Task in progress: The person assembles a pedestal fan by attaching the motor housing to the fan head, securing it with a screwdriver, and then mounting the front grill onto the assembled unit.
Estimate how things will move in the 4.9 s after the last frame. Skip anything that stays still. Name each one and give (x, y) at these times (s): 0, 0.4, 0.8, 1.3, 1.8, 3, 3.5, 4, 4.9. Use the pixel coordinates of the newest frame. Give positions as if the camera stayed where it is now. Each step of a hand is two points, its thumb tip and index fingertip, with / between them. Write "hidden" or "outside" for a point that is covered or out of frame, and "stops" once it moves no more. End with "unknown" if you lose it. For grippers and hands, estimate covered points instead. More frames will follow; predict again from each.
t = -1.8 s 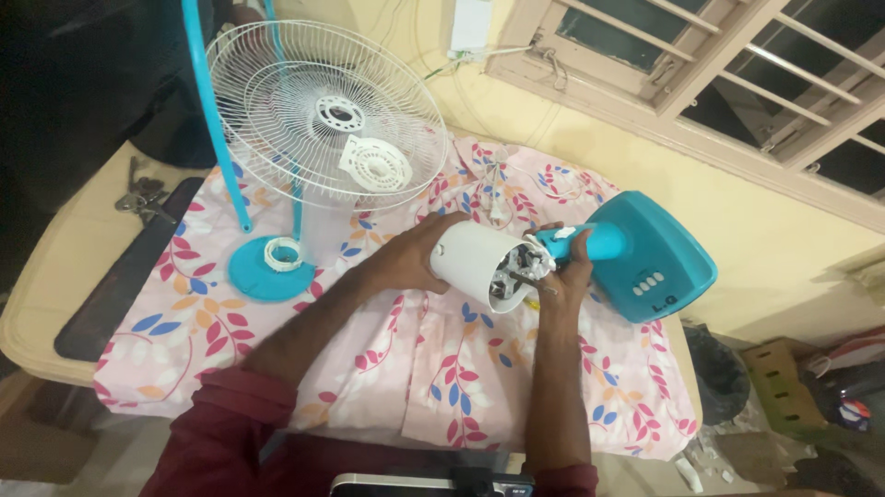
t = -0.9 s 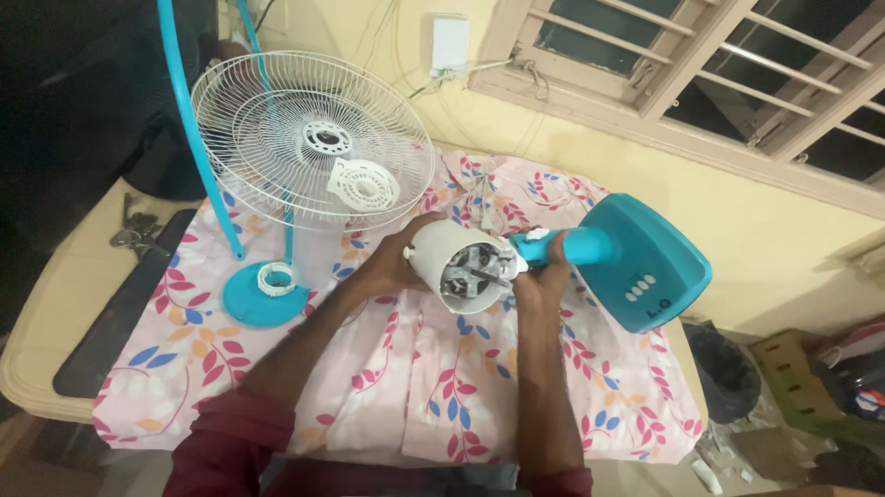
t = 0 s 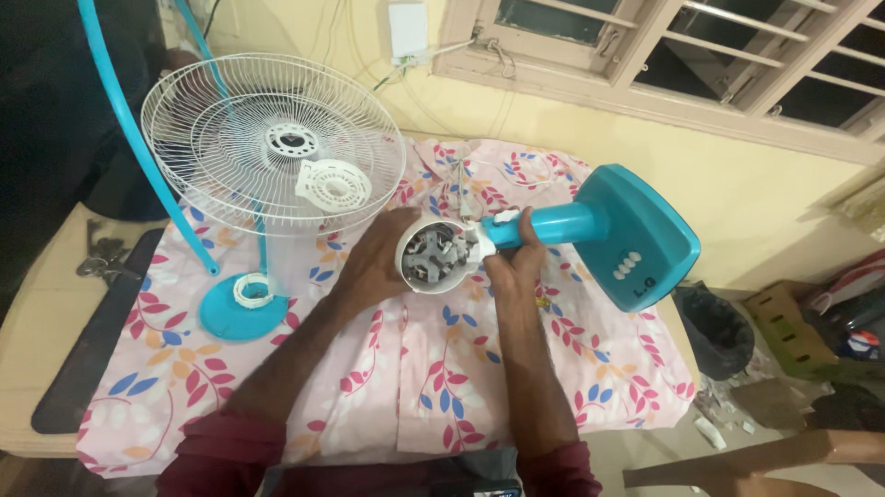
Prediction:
teal fan body with white motor housing: (553, 226) (548, 230) (545, 228) (531, 224) (539, 217) (534, 217) (530, 213) (540, 214) (539, 217)
round white slotted motor cover: (335, 185) (335, 185) (335, 185) (335, 185) (335, 185) (335, 185) (335, 185) (342, 180) (350, 175)
left hand: (429, 280)/(421, 217) (421, 265)/(410, 208) (422, 273)/(411, 216) (417, 263)/(409, 212) (431, 275)/(422, 213) (419, 261)/(402, 202) (384, 255)/(389, 199) (362, 215)/(354, 213) (333, 180)/(338, 168)
right hand: (528, 210)/(519, 211) (527, 211)/(515, 215) (516, 212)/(510, 211) (502, 213)/(485, 216) (513, 207)/(497, 211) (487, 221)/(483, 216) (473, 228)/(476, 215) (485, 225)/(486, 218) (480, 231)/(483, 221)

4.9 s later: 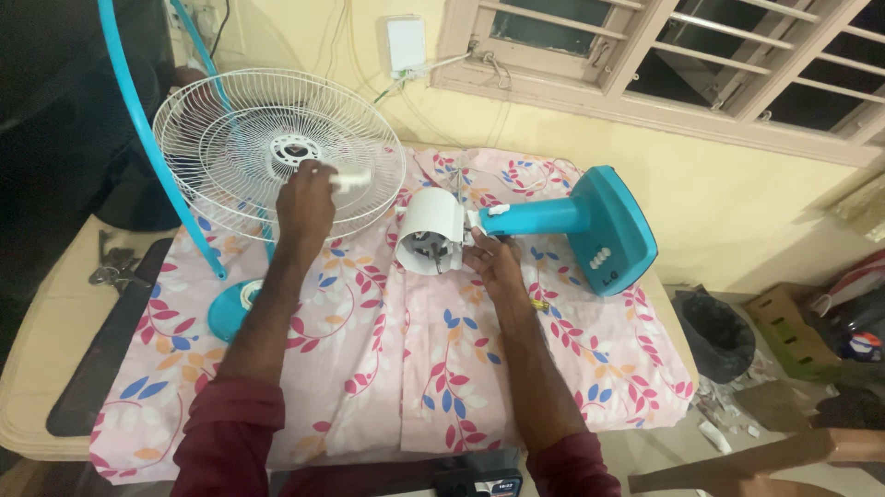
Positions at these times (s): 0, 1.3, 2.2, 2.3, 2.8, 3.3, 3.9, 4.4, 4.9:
round white slotted motor cover: (348, 181) (433, 251) (425, 230) (425, 229) (427, 234) (433, 242) (439, 231) (442, 238) (445, 245)
left hand: (332, 185)/(336, 174) (409, 244)/(408, 244) (395, 231)/(397, 227) (394, 229)/(397, 225) (399, 227)/(401, 227) (408, 237)/(407, 233) (417, 243)/(409, 240) (424, 256)/(407, 207) (440, 282)/(427, 215)
right hand: (476, 232)/(479, 223) (488, 222)/(485, 225) (472, 233)/(465, 225) (464, 242)/(472, 240) (443, 253)/(457, 196) (442, 246)/(459, 201) (438, 245)/(465, 201) (443, 244)/(462, 203) (447, 243)/(461, 205)

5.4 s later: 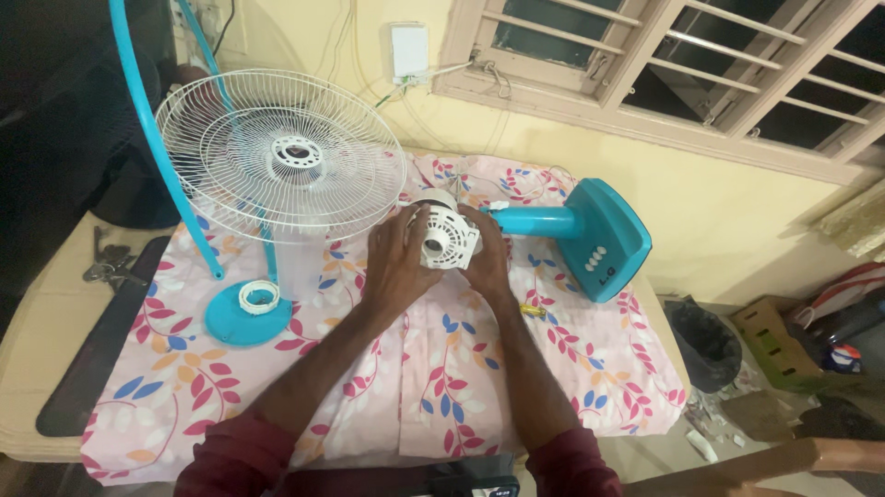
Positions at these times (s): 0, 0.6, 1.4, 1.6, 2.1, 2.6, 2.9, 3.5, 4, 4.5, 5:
left hand: (439, 268)/(423, 211) (437, 268)/(426, 209) (444, 272)/(421, 205) (448, 266)/(418, 199) (447, 264)/(415, 194) (433, 257)/(406, 200) (439, 259)/(412, 209) (443, 266)/(419, 204) (434, 265)/(414, 206) (431, 262)/(408, 204) (441, 280)/(407, 205)
right hand: (444, 250)/(460, 210) (463, 251)/(465, 204) (461, 259)/(465, 215) (459, 258)/(466, 212) (472, 233)/(468, 208) (472, 225)/(469, 203) (469, 228)/(469, 200) (431, 271)/(469, 205) (434, 286)/(459, 203) (442, 274)/(466, 208) (444, 284)/(457, 216)

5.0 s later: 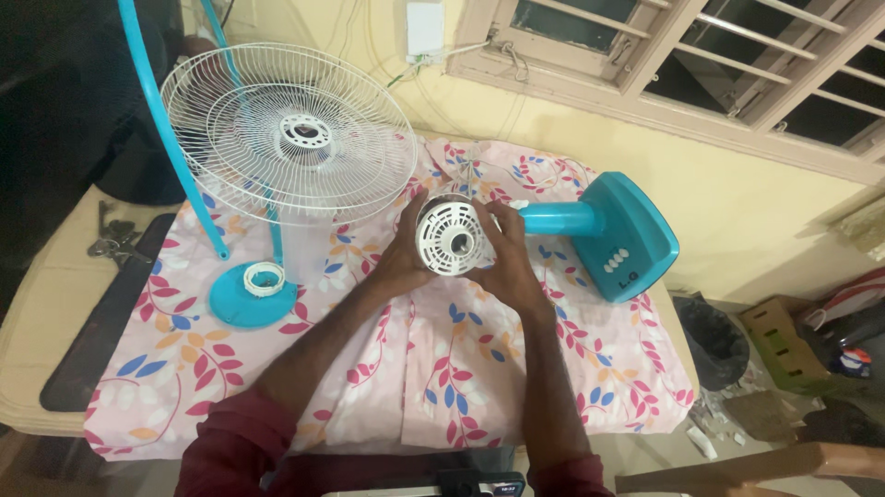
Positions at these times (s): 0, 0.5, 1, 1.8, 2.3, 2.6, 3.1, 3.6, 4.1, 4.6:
left hand: (452, 270)/(420, 192) (448, 243)/(424, 196) (446, 238)/(424, 193) (450, 245)/(426, 193) (449, 245)/(426, 193) (453, 272)/(433, 194) (445, 244)/(438, 198) (440, 237)/(432, 200) (437, 231)/(424, 188) (435, 229)/(422, 196)
right hand: (455, 274)/(472, 204) (465, 280)/(478, 207) (446, 277)/(474, 200) (449, 269)/(474, 200) (448, 269)/(462, 194) (450, 270)/(465, 193) (447, 270)/(458, 192) (438, 262)/(459, 188) (433, 270)/(458, 187) (492, 227)/(490, 211)

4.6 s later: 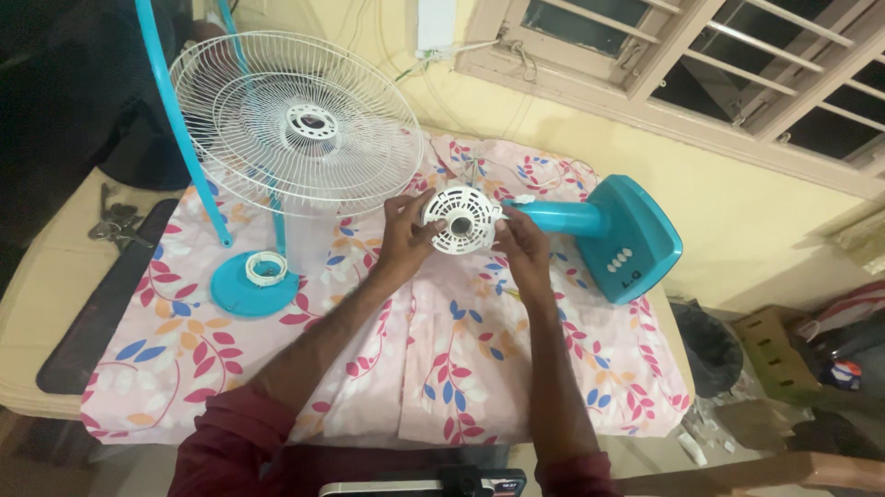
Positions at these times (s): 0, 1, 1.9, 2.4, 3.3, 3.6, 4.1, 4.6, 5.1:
left hand: (444, 226)/(432, 191) (445, 223)/(434, 192) (447, 229)/(437, 189) (450, 261)/(435, 185) (446, 257)/(444, 189) stops
right hand: (501, 226)/(499, 210) (494, 229)/(520, 208) (499, 214)/(500, 200) (498, 212)/(496, 197) (487, 220)/(485, 200) (481, 225)/(491, 204) stops

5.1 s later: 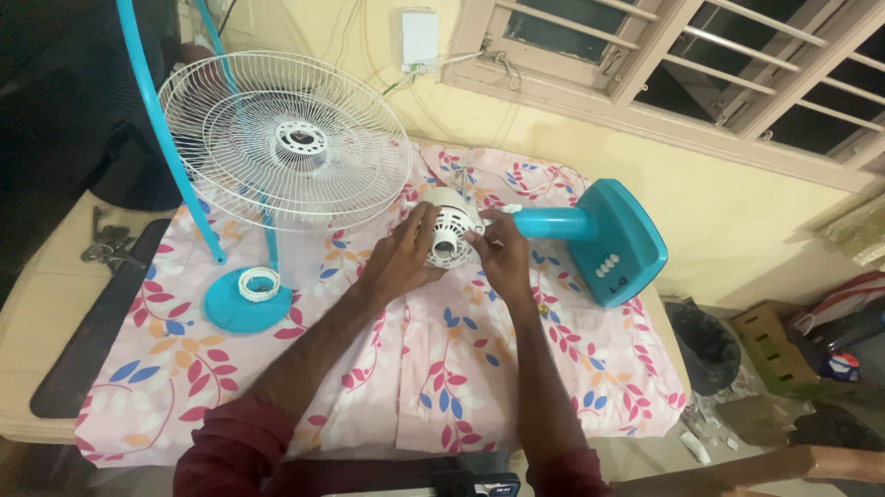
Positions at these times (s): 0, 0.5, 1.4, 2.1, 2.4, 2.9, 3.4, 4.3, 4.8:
round white slotted motor cover: (448, 237) (448, 239) (442, 246) (441, 247) (441, 245) (442, 248) (438, 249) (439, 247) (445, 260)
left hand: (440, 273)/(432, 206) (442, 275)/(435, 206) (442, 274)/(414, 197) (445, 264)/(417, 204) (441, 264)/(418, 206) (438, 267)/(425, 208) (433, 265)/(418, 206) (422, 263)/(422, 209) (427, 281)/(403, 201)
right hand: (466, 234)/(479, 215) (470, 235)/(491, 206) (465, 239)/(474, 220) (467, 243)/(477, 239) (467, 244)/(475, 236) (470, 244)/(475, 225) (461, 253)/(480, 208) (476, 262)/(467, 211) (483, 265)/(466, 214)

